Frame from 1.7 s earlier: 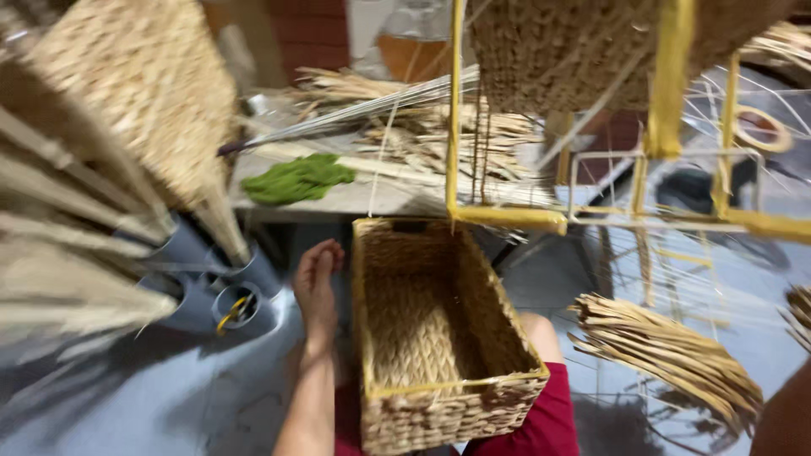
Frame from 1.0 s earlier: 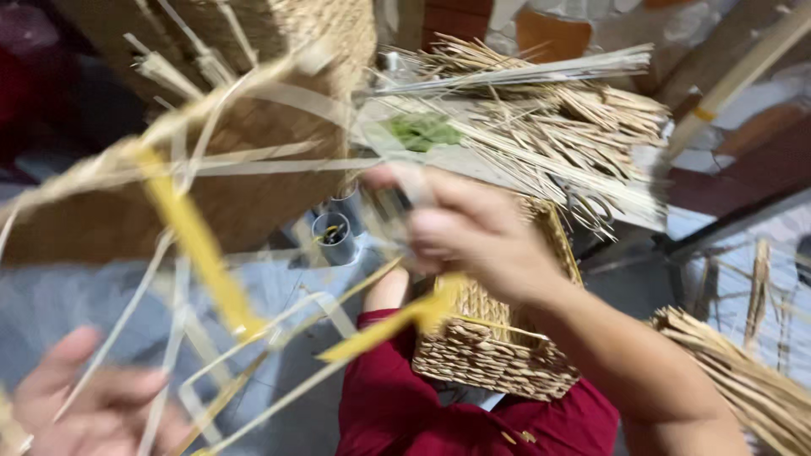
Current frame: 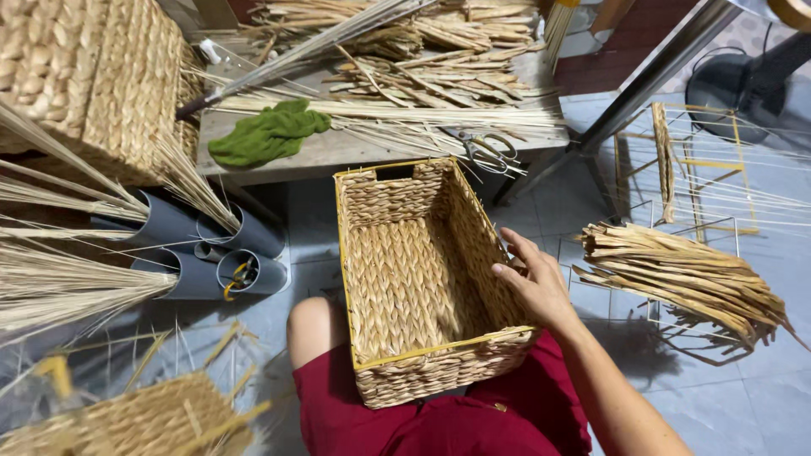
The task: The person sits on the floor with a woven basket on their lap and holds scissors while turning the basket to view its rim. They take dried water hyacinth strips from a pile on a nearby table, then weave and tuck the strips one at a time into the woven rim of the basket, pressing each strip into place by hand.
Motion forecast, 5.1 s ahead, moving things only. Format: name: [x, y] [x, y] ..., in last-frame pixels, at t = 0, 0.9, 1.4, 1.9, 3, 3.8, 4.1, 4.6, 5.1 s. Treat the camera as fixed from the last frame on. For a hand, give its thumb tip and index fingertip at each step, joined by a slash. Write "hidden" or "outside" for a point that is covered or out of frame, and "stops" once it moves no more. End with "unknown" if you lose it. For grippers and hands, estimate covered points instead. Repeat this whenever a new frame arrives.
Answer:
unfinished basket with exposed wire frame: [139, 412] [191, 381] stops
small bunch of dried hyacinth strips: hidden hidden hidden hidden [442, 95] [453, 52] [416, 93] [423, 97] [433, 91]
left hand: [132, 452]/[147, 431] [355, 311]/[331, 284] [358, 317]/[340, 289] [378, 225]/[382, 215] [389, 211]/[397, 203] stops
right hand: [498, 269]/[505, 232] [500, 300]/[494, 257] [495, 309]/[494, 268] [484, 154]/[481, 145] [444, 108]/[448, 99] [454, 59]/[454, 57] [428, 105]/[436, 96] [425, 107]/[431, 97] [434, 107]/[442, 93]

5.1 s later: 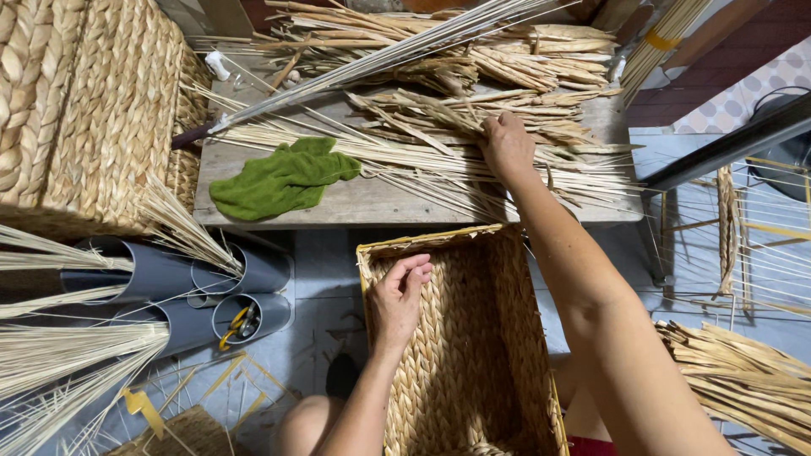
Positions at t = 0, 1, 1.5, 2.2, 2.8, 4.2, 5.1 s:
small bunch of dried hyacinth strips: [475, 124] [598, 68] [498, 129] [596, 60] [549, 94] [516, 128] [581, 86]
right hand: [475, 142]/[486, 127] [595, 27]/[585, 41] [480, 148]/[499, 133] [585, 34]/[582, 34] [541, 66]/[537, 74] [506, 142]/[523, 133] [564, 58]/[556, 58]

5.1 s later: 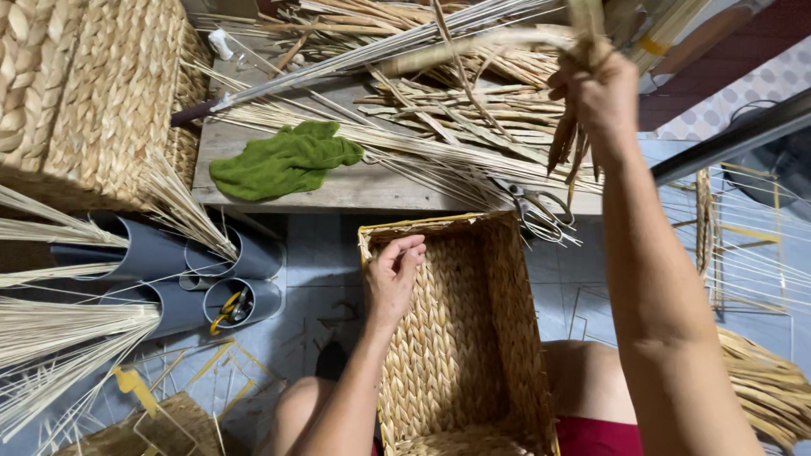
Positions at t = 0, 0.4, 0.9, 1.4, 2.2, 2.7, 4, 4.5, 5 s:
rectangular woven basket with yellow rim: [456, 339] [456, 339] [456, 339] [456, 339] [456, 339] [456, 339] [451, 330] [461, 341] outside
small bunch of dried hyacinth strips: [583, 82] [481, 303] [440, 325] [451, 361] stops
single flat dried hyacinth strip: hidden hidden hidden [452, 321] [487, 373] [506, 410] [541, 374] [562, 369] [622, 408]
left hand: [414, 249]/[419, 237] [412, 243]/[415, 231] [395, 273]/[400, 259] [426, 343]/[424, 324] outside outside outside outside outside
right hand: [565, 58]/[557, 57] [476, 292]/[473, 280] [424, 327]/[434, 320] [446, 329]/[448, 338] [496, 341]/[487, 349] [571, 302]/[557, 310] [553, 389]/[544, 382] [547, 371]/[549, 361] [609, 421]/[600, 417]

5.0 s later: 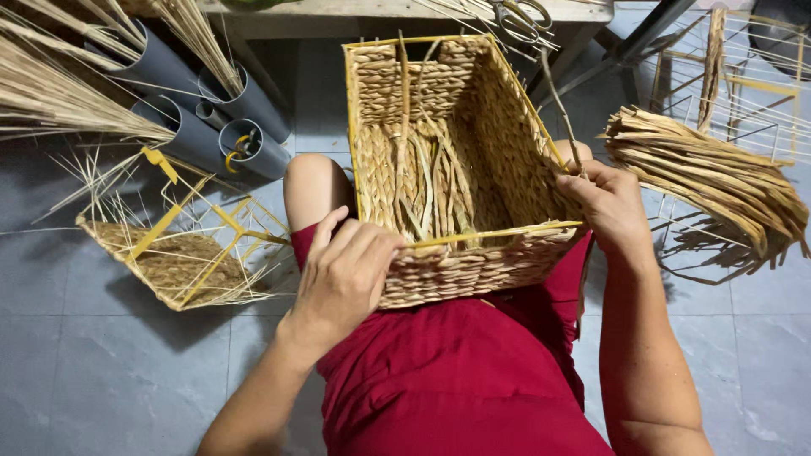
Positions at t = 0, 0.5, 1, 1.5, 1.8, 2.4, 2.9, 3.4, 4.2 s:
single flat dried hyacinth strip: [577, 165] [502, 279] [433, 292] [473, 272] [465, 291] [426, 279] [422, 277] [414, 273] [460, 296]
left hand: [387, 253]/[397, 240] [403, 290]/[388, 253] [417, 297]/[413, 264] [404, 272]/[393, 257] [405, 266]/[390, 262] [397, 271]/[393, 258] [394, 271]/[388, 250] [386, 253]/[389, 245] [370, 264]/[371, 257]
right hand: [564, 178]/[557, 181] [532, 302]/[526, 300] [456, 294]/[456, 294] [488, 281]/[475, 257] [460, 309]/[449, 275] [446, 286]/[458, 310] [440, 280]/[447, 306] [417, 284]/[433, 297] [397, 246]/[399, 252]

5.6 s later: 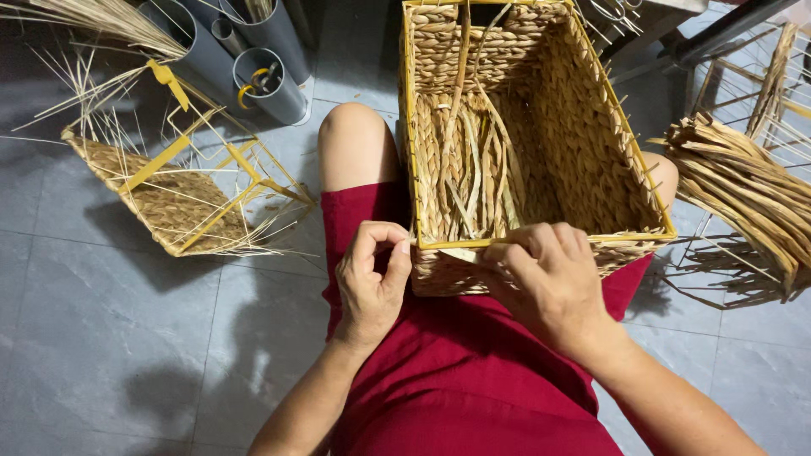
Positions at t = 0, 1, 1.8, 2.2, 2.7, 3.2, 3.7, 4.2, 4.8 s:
single flat dried hyacinth strip: [469, 256] [444, 310] [442, 343] [441, 345] [456, 90] [481, 99] [464, 140] [445, 150] [430, 172]
left hand: [404, 240]/[399, 239] [398, 250]/[397, 222] [413, 244]/[411, 237] [425, 257]/[423, 243] [424, 238]/[422, 232] [426, 238]/[420, 233] [422, 244]/[417, 237] [432, 244]/[416, 239] [428, 255]/[413, 234]
right hand: [482, 270]/[495, 255] [454, 372]/[449, 351] [470, 396]/[440, 376] [453, 393]/[430, 367] [467, 18]/[460, 28] [511, 11]/[507, 6] [465, 109]/[458, 133] [437, 154]/[428, 158] [430, 172]/[423, 174]

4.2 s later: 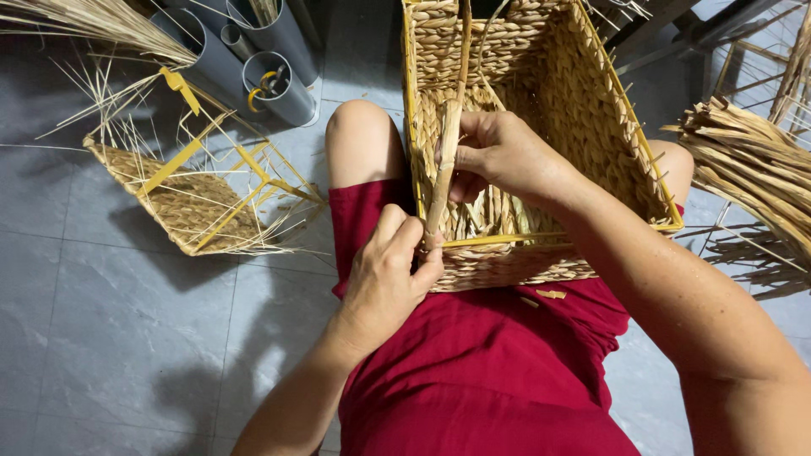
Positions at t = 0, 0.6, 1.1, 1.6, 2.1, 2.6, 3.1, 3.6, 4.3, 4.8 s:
single flat dried hyacinth strip: [449, 146] [434, 168] [437, 165] [446, 183] [454, 302] [457, 317] [468, 349] [474, 353] [515, 162] [470, 109]
left hand: [437, 239]/[421, 235] [434, 251]/[418, 230] [428, 240]/[419, 231] [427, 234]/[420, 230] [431, 239]/[425, 230] [430, 251]/[432, 233] [430, 240]/[427, 229] [432, 239]/[430, 225] [445, 242]/[440, 231] [449, 245]/[435, 232]
right hand: [441, 150]/[432, 154] [435, 168]/[428, 170] [428, 180]/[437, 189] [442, 260]/[448, 250] [465, 393]/[473, 385] [472, 427]/[484, 423] outside [462, 361]/[452, 339] [549, 122]/[547, 115] [481, 58]/[464, 31]

